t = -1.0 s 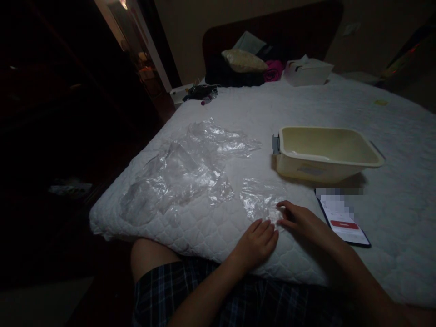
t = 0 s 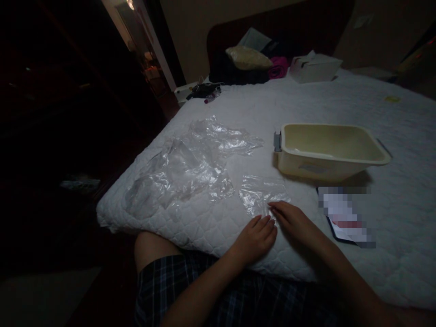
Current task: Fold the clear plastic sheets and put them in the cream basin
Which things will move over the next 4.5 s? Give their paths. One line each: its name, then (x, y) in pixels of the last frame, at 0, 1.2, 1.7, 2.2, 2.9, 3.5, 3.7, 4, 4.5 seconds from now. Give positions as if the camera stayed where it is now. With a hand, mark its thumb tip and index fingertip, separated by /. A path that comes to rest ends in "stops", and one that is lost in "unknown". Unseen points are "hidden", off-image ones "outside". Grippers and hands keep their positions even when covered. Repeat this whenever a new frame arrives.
left hand: (272, 237)/(276, 230) (278, 237)/(283, 230) (281, 235)/(284, 230) (284, 234)/(289, 225) (285, 234)/(289, 225) (285, 235)/(289, 224) (285, 236)/(291, 227) (283, 235)/(286, 223) (283, 234)/(281, 218)
right hand: (274, 212)/(266, 205) (309, 218)/(305, 217) (304, 213)/(294, 207) (303, 211)/(297, 210) (296, 207)/(296, 211) (287, 204)/(287, 208) (286, 204)/(286, 207) (285, 205)/(285, 206) (285, 204)/(281, 204)

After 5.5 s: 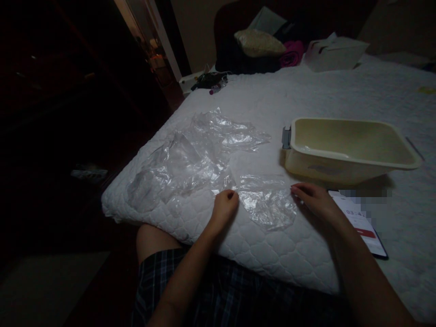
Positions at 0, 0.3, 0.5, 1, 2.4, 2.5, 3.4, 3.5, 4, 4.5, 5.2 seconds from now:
clear plastic sheet: (266, 199) (267, 201) (269, 202) (270, 203) (270, 207) (270, 207) (268, 208) stops
left hand: (236, 194)/(240, 199) (241, 190)/(242, 194) (245, 190)/(244, 191) (247, 192)/(246, 187) (242, 198)/(246, 196) (241, 198)/(246, 196) (241, 198)/(247, 196) (241, 198)/(247, 196) (242, 196)/(247, 194) (236, 193)/(238, 194) (248, 210)/(254, 205)

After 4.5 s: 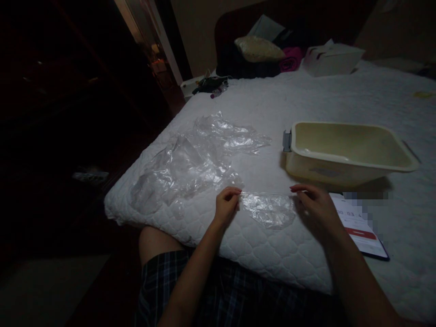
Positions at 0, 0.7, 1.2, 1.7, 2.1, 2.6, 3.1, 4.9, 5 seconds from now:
clear plastic sheet: (268, 208) (268, 209) (268, 208) (267, 211) (266, 210) (268, 212) (267, 210) (272, 214) (273, 215)
left hand: (238, 195)/(241, 196) (250, 212)/(256, 207) unknown
right hand: (297, 192)/(292, 189) (292, 194)/(291, 192) (301, 201)/(302, 198) (289, 206)/(292, 201) (289, 209)/(290, 201) (287, 211)/(288, 207) (287, 211)/(289, 210) (296, 210)/(293, 199) unknown

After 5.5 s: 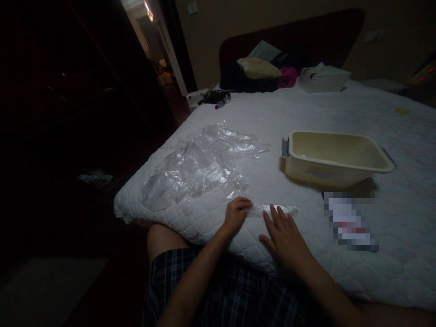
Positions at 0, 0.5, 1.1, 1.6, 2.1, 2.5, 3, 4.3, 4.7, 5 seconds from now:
clear plastic sheet: (271, 211) (270, 211) (266, 211) (265, 212) (267, 210) (268, 209) (266, 203) (269, 213) (269, 207) (269, 203)
left hand: (244, 210)/(254, 206) (248, 216)/(253, 204) (258, 227)/(260, 212) (255, 227)/(259, 212) unknown
right hand: (260, 232)/(263, 212) (259, 236)/(262, 215) (262, 223)/(263, 207) (268, 229)/(266, 209) (276, 223)/(278, 204) (282, 217)/(288, 198) (272, 220)/(264, 210) (277, 219)/(271, 210) (275, 217)/(271, 211) (274, 214)/(272, 214)

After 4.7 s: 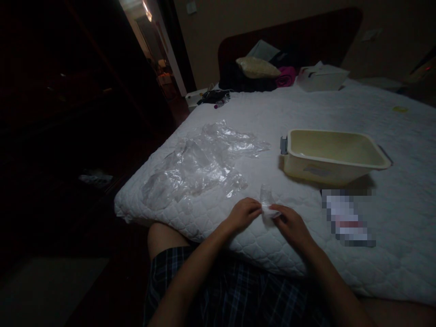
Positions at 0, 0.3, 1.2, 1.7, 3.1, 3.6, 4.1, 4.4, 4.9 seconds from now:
clear plastic sheet: (268, 205) (268, 201) (268, 202) (266, 202) (266, 202) (269, 201) (279, 213) (277, 211) (288, 205)
left hand: (263, 212)/(264, 208) (264, 209)/(264, 209) (264, 206)/(263, 209) (263, 206)/(262, 209) (263, 212)/(269, 207) (263, 215)/(267, 201) (275, 216)/(272, 214) (277, 212)/(269, 210) (287, 205)/(279, 203)
right hand: (273, 215)/(270, 208) (273, 211)/(271, 212) (276, 208)/(278, 197) (276, 217)/(268, 211) (275, 216)/(270, 208) (277, 215)/(272, 210) (286, 208)/(283, 201) (284, 204)/(282, 202) (292, 197)/(292, 203)

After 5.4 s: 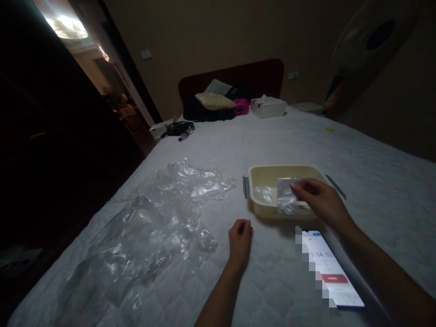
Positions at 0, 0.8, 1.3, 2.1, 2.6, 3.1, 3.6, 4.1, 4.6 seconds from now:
clear plastic sheet: (287, 195) (263, 198) (263, 199) (260, 191) (252, 202) hidden hidden hidden hidden
clear plastic sheet: (201, 238) (201, 238) (201, 238) (201, 238) (201, 238) (195, 243) (209, 268) (215, 294) (217, 301)
left hand: (251, 221)/(253, 226) (254, 227)/(256, 233) (254, 228)/(257, 233) (256, 229)/(259, 233) (208, 269)/(211, 271) (184, 281)/(188, 281) (178, 289)/(185, 279) (181, 309)/(201, 293) (169, 311)/(191, 296)
right hand: (289, 187)/(291, 189) (261, 190)/(266, 185) (259, 191)/(261, 190) (255, 188)/(255, 188) (217, 245)/(211, 239) (203, 266)/(204, 262) (216, 259)/(219, 258) (224, 265)/(227, 264) (232, 275)/(235, 267)

